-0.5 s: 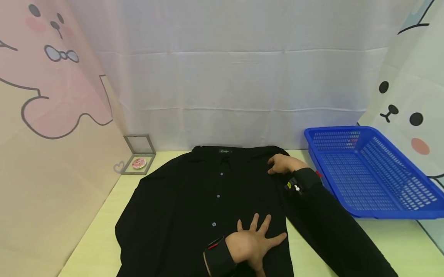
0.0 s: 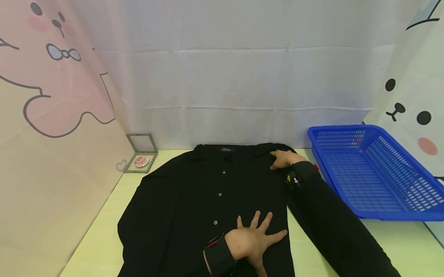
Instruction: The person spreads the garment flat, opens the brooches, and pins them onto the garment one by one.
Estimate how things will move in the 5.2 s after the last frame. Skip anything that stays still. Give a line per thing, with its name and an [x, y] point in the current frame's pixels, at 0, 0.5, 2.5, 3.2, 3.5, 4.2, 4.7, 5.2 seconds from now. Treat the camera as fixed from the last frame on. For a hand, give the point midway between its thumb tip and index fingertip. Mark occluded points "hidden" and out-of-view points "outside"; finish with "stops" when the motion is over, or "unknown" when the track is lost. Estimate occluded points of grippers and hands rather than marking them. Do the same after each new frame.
left hand: [279, 254] [280, 265] outside outside outside outside stops
right hand: [270, 161] [282, 158] [306, 206] [305, 206] [289, 171] [289, 164] [295, 190] [302, 213]

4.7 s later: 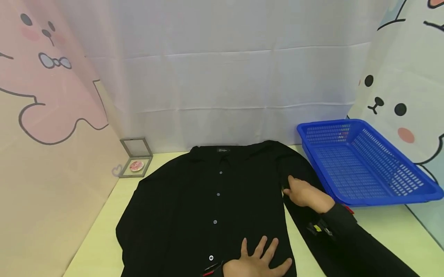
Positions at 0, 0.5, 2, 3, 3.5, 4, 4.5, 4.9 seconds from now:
left hand: outside outside [232, 265] [233, 261] [221, 260] [167, 226] [133, 233] [136, 232]
right hand: [288, 184] [296, 206] [252, 202] [230, 171] [232, 171] [249, 214] [270, 235] [276, 237]

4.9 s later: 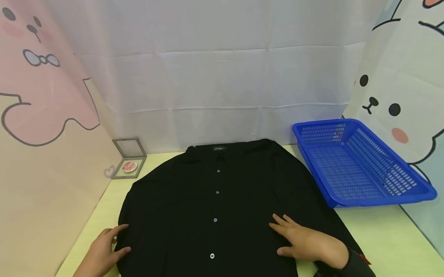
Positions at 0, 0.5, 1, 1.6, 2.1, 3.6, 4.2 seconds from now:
left hand: [129, 237] [137, 207] [199, 213] [162, 209] [154, 198] [205, 205] [184, 202]

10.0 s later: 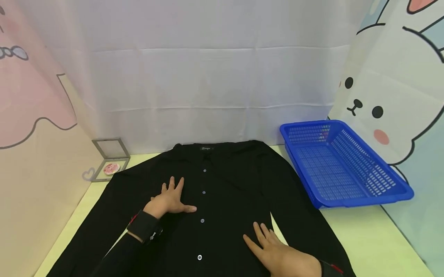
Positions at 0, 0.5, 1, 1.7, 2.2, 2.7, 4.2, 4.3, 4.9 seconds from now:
left hand: [187, 193] [173, 234] [170, 260] [183, 236] [223, 242] [241, 262] [124, 230] [124, 231] [109, 244]
right hand: [249, 260] [249, 246] [247, 253] [234, 214] [217, 175] [212, 169] [215, 168] stops

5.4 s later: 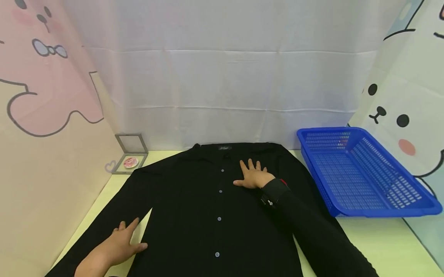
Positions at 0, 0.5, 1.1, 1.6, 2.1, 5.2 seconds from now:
left hand: [143, 231] [198, 226] [195, 233] [186, 201] unknown
right hand: [236, 171] [240, 188] [245, 206] [244, 206] unknown

